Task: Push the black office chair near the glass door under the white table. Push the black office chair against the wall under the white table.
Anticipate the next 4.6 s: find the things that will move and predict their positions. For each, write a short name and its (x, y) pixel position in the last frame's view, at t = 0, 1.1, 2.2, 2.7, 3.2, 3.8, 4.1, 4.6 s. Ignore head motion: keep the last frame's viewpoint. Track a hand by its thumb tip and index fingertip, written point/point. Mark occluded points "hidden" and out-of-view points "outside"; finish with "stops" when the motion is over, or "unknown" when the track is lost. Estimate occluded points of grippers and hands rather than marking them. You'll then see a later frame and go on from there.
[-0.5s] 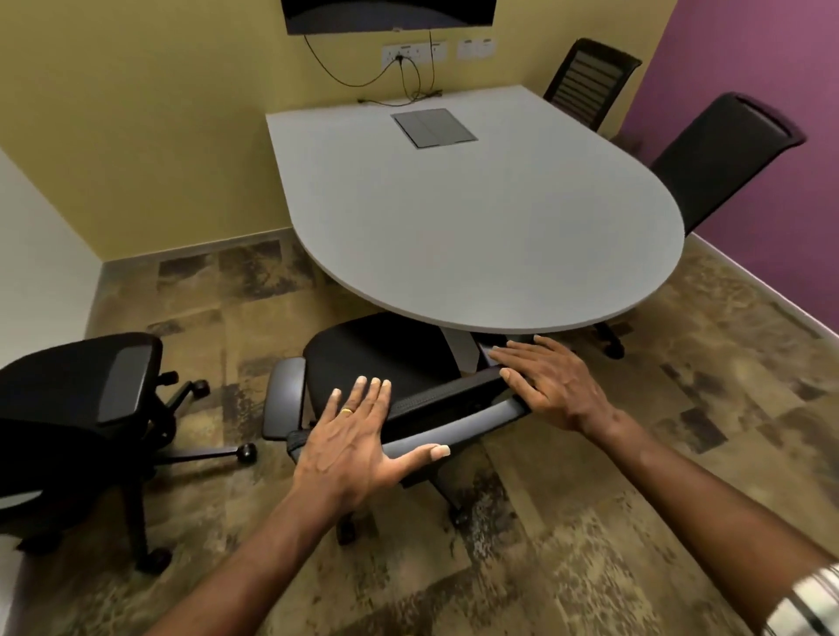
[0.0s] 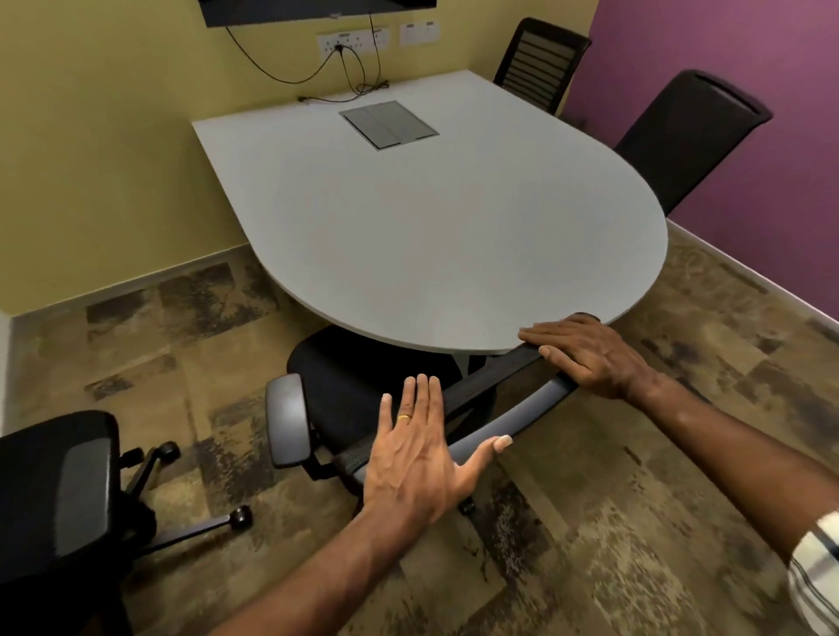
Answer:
black office chair: (426, 400) (302, 340) (335, 344) (327, 320) (312, 326) stops
black office chair: (66, 518) (66, 518) (66, 518) (66, 518) (66, 518) (66, 518) (66, 518) outside
left hand: (500, 441)/(430, 373) (216, 252)/(257, 215) (207, 247)/(235, 203) (173, 281)/(154, 240) outside outside unknown
right hand: (546, 345)/(525, 334) (296, 267)/(327, 267) (275, 257)/(308, 251) (250, 287)/(284, 256) (125, 388)/(157, 336) outside outside outside

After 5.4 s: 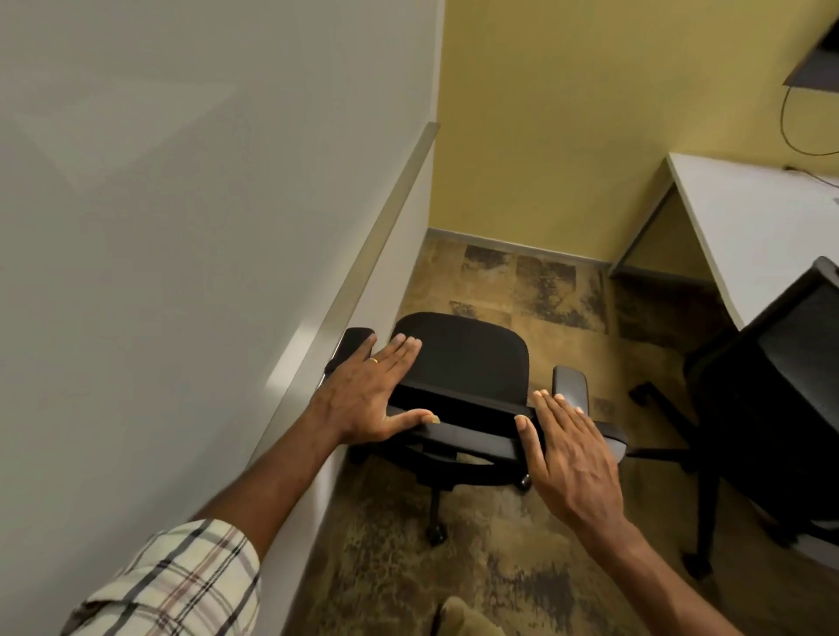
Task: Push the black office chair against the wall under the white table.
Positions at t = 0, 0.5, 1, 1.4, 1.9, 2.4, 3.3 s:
black office chair: (452, 413) (454, 393) (472, 350) (481, 334) (520, 313) (574, 292) (627, 288)
left hand: (427, 409)/(414, 338) (415, 345)/(413, 298) (462, 262)/(462, 237) (465, 221)/(470, 206) (506, 184)/(517, 176) (574, 151)/(587, 151) (655, 131)/(674, 137)
right hand: (522, 422)/(538, 394) (496, 359)/(513, 342) (535, 278)/(542, 280) (524, 247)/(534, 250) (553, 211)/(564, 218) (610, 175)/(620, 185) (674, 151)/(684, 168)

